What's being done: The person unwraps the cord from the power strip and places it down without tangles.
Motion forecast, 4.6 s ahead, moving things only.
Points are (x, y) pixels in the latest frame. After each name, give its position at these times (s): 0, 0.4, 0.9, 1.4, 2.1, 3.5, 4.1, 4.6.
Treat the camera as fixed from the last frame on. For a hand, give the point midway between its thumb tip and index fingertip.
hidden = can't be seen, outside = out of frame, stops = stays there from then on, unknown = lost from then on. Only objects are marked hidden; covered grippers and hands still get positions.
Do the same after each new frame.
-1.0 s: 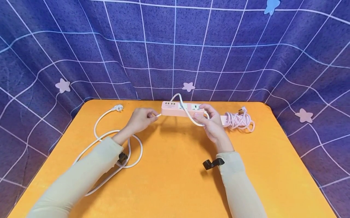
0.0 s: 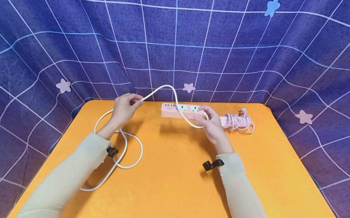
pink power strip with white cord: (183, 110) (182, 111) (181, 112) (180, 111) (168, 108) (139, 110) (134, 112) (129, 114)
left hand: (139, 100) (131, 97) (120, 100) (108, 111) (97, 129) (88, 159) (88, 170) (87, 170)
right hand: (193, 113) (192, 114) (191, 114) (189, 113) (175, 109) (145, 110) (142, 112) (139, 113)

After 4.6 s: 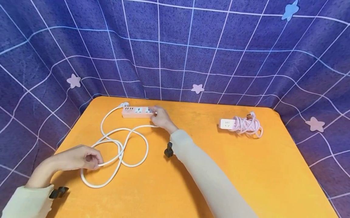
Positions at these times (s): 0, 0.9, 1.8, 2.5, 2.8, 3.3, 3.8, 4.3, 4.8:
left hand: (95, 166) (104, 137) (142, 104) (177, 109) (185, 113) (187, 117) (188, 120) stops
right hand: (147, 112) (174, 102) (248, 102) (264, 121) (260, 126) (254, 128) (253, 127) (252, 128) (249, 129)

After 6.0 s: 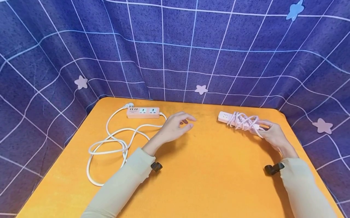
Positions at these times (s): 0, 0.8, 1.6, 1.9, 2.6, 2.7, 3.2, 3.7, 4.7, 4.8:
lilac power strip with lilac cord: (240, 121) (240, 120) (230, 116) (219, 115) (198, 115) (196, 117) (192, 121) (189, 123) stops
left hand: (191, 123) (189, 124) (187, 115) (184, 108) (184, 98) (184, 98) (188, 103) (195, 107) (199, 111) (198, 109)
right hand: (250, 127) (250, 124) (244, 120) (232, 118) (212, 116) (210, 117) (205, 121) (204, 123) stops

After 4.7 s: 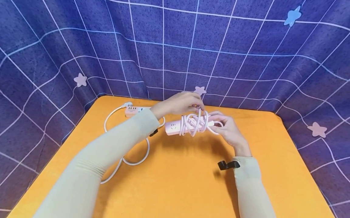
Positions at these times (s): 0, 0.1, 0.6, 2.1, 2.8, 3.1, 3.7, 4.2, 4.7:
lilac power strip with lilac cord: (189, 125) (189, 125) (192, 119) (208, 102) (206, 104) (204, 107) (203, 109) stops
left hand: (197, 111) (196, 110) (193, 101) (181, 123) (179, 135) (178, 137) (174, 139) (173, 139) (179, 124)
right hand: (203, 124) (204, 124) (207, 121) (221, 110) (221, 111) (220, 113) stops

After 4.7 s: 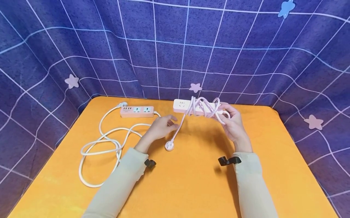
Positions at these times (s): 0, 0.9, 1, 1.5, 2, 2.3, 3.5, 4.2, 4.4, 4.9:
lilac power strip with lilac cord: (198, 107) (198, 108) (198, 108) (199, 107) (201, 106) (202, 107) (203, 107) (204, 107) (206, 107) (209, 108)
left hand: (175, 123) (179, 121) (178, 122) (177, 121) (174, 113) (172, 110) (167, 97) (170, 98) (170, 99) (171, 102)
right hand: (214, 111) (213, 111) (213, 111) (214, 110) (216, 110) (217, 110) (218, 109) (219, 110) (221, 110) (223, 111)

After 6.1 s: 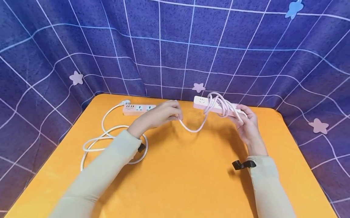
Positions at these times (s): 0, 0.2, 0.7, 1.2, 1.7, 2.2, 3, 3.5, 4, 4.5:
left hand: (176, 120) (174, 124) (167, 126) (172, 130) (187, 125) (191, 128) (191, 127) (190, 122) (188, 113) (188, 103)

